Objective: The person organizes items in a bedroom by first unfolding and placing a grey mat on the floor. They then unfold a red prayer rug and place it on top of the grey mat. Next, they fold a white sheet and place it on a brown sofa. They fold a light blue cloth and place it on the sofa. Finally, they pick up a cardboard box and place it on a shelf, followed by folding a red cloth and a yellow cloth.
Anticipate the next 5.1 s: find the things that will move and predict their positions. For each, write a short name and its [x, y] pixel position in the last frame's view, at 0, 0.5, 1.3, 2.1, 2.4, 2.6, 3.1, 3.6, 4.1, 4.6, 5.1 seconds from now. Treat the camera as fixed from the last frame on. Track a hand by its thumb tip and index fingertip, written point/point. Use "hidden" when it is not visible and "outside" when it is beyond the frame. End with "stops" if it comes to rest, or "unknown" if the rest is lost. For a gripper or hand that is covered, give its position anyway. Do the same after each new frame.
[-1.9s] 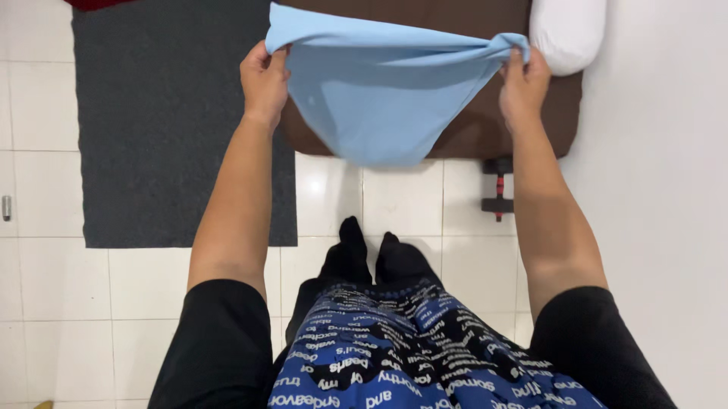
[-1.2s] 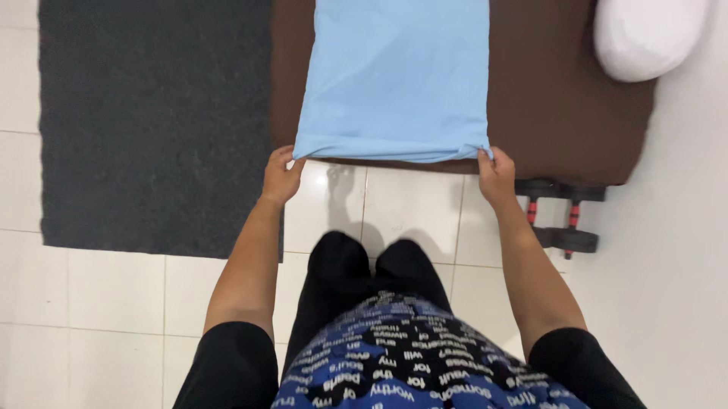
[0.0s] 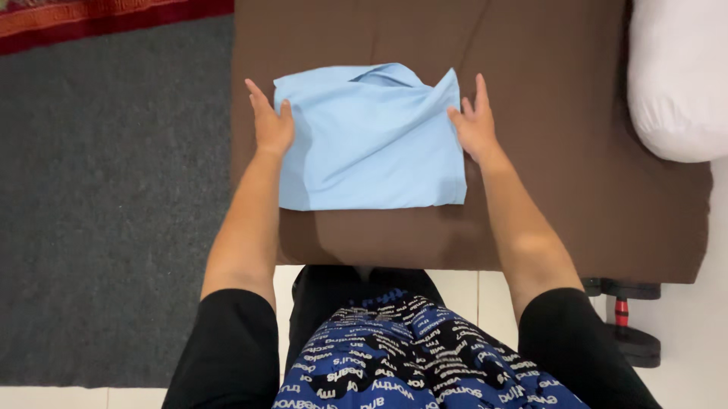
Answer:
light blue cloth: [371, 139] [378, 135] [405, 142] [476, 275] [522, 338] [550, 300] [608, 228] [593, 234] stops
left hand: [287, 102]/[249, 77] [353, 190]/[344, 158] [348, 190]/[338, 159] [440, 216]/[428, 200] [481, 302]/[512, 277] [477, 281]/[493, 264] [558, 258]/[579, 243] [485, 294]/[501, 264] [334, 366]/[319, 330] outside outside
right hand: [454, 112]/[477, 81] [448, 158]/[458, 148] [411, 194]/[440, 179] [516, 316]/[508, 284] [572, 326]/[556, 305] [628, 288]/[623, 267] [595, 240]/[616, 228] [532, 271]/[565, 257] [375, 344]/[385, 312] outside outside

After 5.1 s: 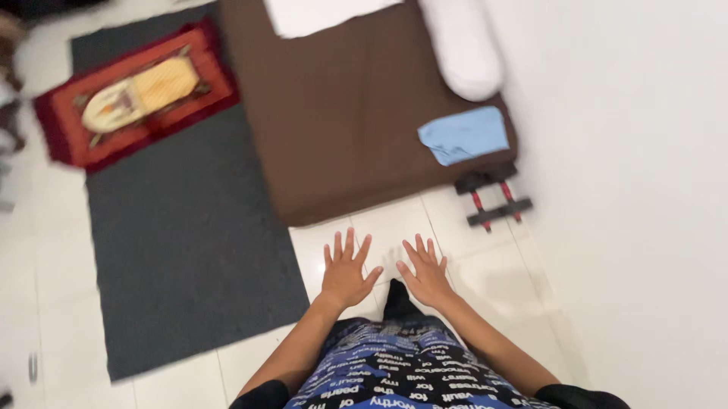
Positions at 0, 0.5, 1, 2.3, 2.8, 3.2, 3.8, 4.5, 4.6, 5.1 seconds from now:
left hand: [384, 265]/[371, 231] [408, 370]/[425, 333] outside outside outside outside outside outside outside outside
right hand: [400, 263]/[406, 241] [429, 401]/[455, 386] outside outside outside outside outside outside outside outside

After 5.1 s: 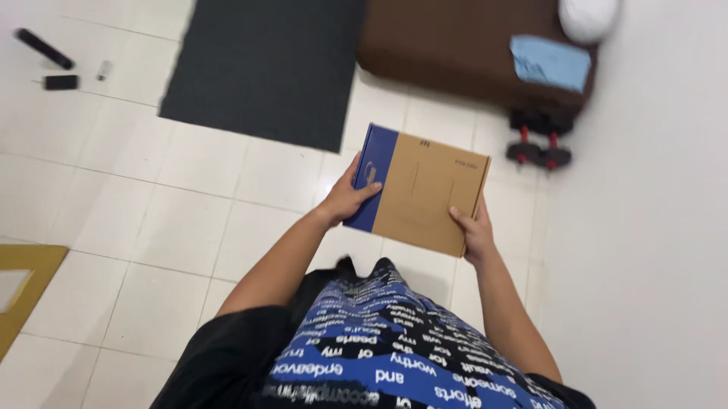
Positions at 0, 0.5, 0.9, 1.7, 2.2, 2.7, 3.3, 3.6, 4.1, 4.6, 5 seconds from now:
brown and blue cardboard box: [417, 190] [271, 89] outside outside outside outside outside outside outside outside outside
left hand: [376, 188]/[360, 156] [246, 112]/[218, 105] [205, 25]/[166, 24] outside outside outside outside outside outside outside outside
right hand: [450, 212]/[464, 185] [321, 99]/[325, 92] outside outside outside outside outside outside outside outside outside

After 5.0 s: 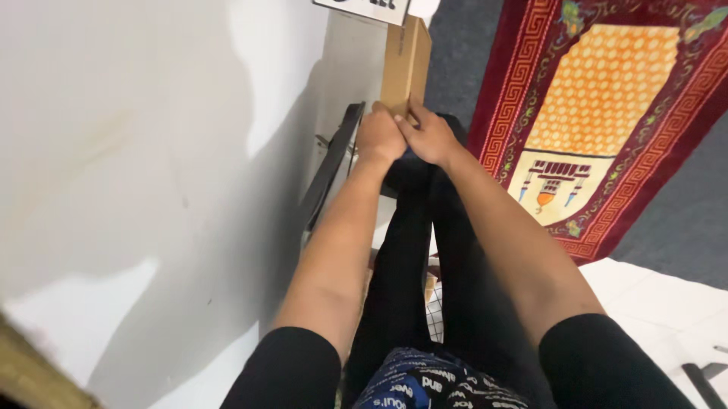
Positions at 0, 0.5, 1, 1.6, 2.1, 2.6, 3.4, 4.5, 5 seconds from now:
brown and blue cardboard box: [405, 68] [361, 55] [329, 57] [335, 57] [335, 57] [335, 57] [335, 57] hidden hidden
left hand: [401, 121]/[382, 115] [362, 72]/[343, 60] [334, 89]/[304, 62] [370, 114]/[340, 65] [472, 385]/[486, 329] outside outside outside outside
right hand: [398, 123]/[410, 99] [403, 110]/[406, 99] [401, 117]/[406, 109] [427, 160]/[438, 137] [539, 362]/[583, 337] outside outside outside outside

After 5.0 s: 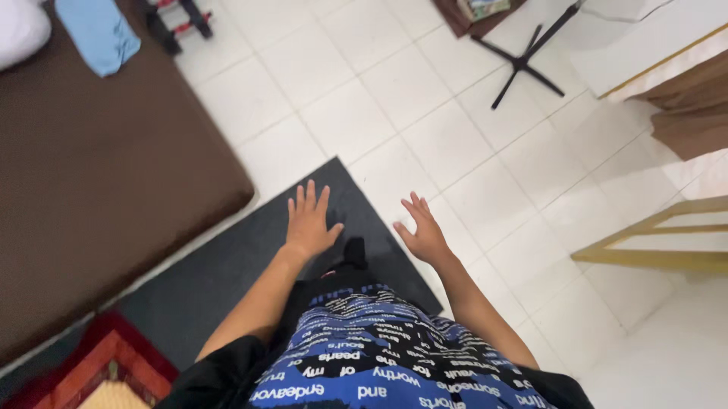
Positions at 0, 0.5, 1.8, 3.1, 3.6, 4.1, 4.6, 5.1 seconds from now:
left hand: [341, 224]/[324, 182] [420, 88]/[413, 50] outside outside outside outside outside outside
right hand: [395, 221]/[401, 197] [466, 111]/[473, 98] outside outside outside outside outside outside

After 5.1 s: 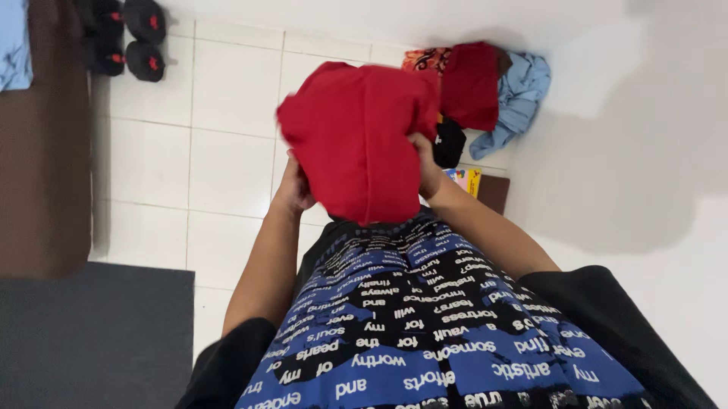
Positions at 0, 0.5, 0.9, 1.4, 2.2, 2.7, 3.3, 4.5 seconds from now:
red cloth: [362, 139] [325, 123] [224, 128] [47, 83] outside outside outside outside
left hand: [296, 142]/[320, 135] [303, 137]/[321, 115] [226, 158]/[213, 127] [76, 159]/[92, 121] outside outside outside outside
right hand: [406, 134]/[375, 134] [397, 83]/[352, 92] [280, 109]/[250, 99] [140, 84]/[129, 81] outside outside outside outside

